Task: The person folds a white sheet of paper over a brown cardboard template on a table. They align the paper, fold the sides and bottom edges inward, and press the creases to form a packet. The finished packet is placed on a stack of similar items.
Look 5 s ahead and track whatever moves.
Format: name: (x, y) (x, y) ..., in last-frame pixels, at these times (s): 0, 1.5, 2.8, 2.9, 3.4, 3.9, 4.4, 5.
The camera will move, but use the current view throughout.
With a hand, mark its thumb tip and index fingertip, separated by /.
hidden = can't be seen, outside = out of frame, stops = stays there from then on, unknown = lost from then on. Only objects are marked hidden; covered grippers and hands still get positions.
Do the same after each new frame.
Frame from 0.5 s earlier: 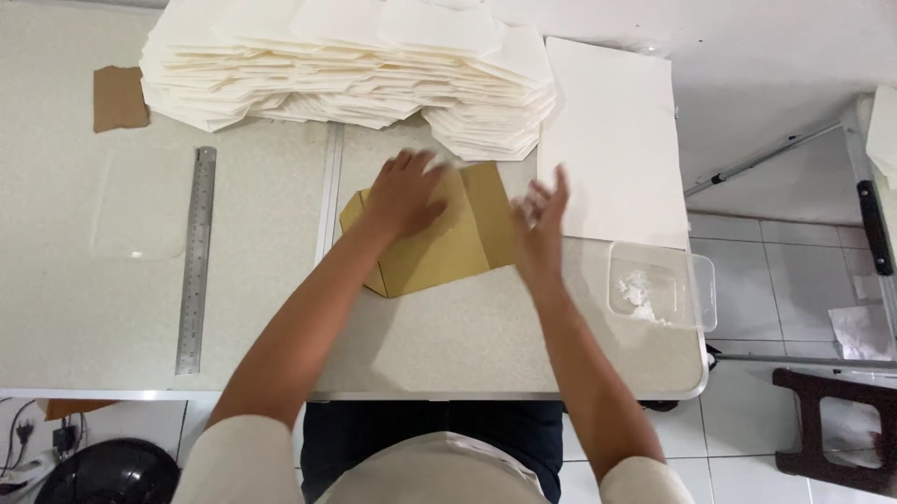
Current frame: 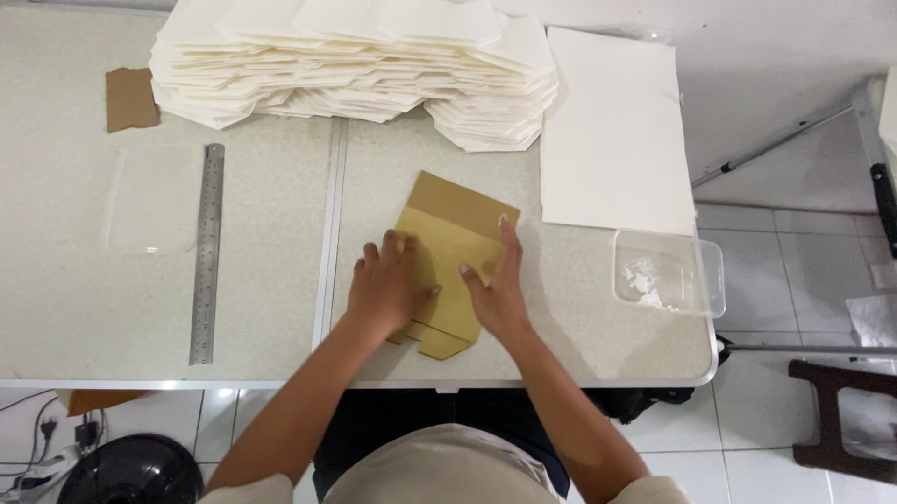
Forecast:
left hand: (434, 289)/(411, 244) (440, 303)/(402, 259) stops
right hand: (462, 271)/(504, 219) (555, 224)/(556, 180) (545, 226)/(542, 170) (546, 227)/(543, 171) (561, 231)/(543, 179) (555, 228)/(527, 195) (555, 227)/(532, 191) (554, 221)/(537, 189)

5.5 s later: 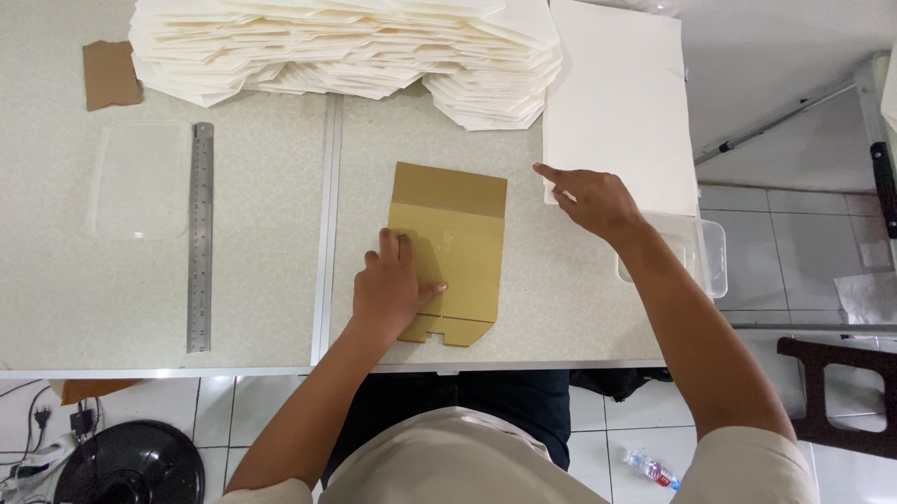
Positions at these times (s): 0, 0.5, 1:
right hand: (558, 195)/(539, 166) (567, 193)/(558, 148) (562, 200)/(554, 156)

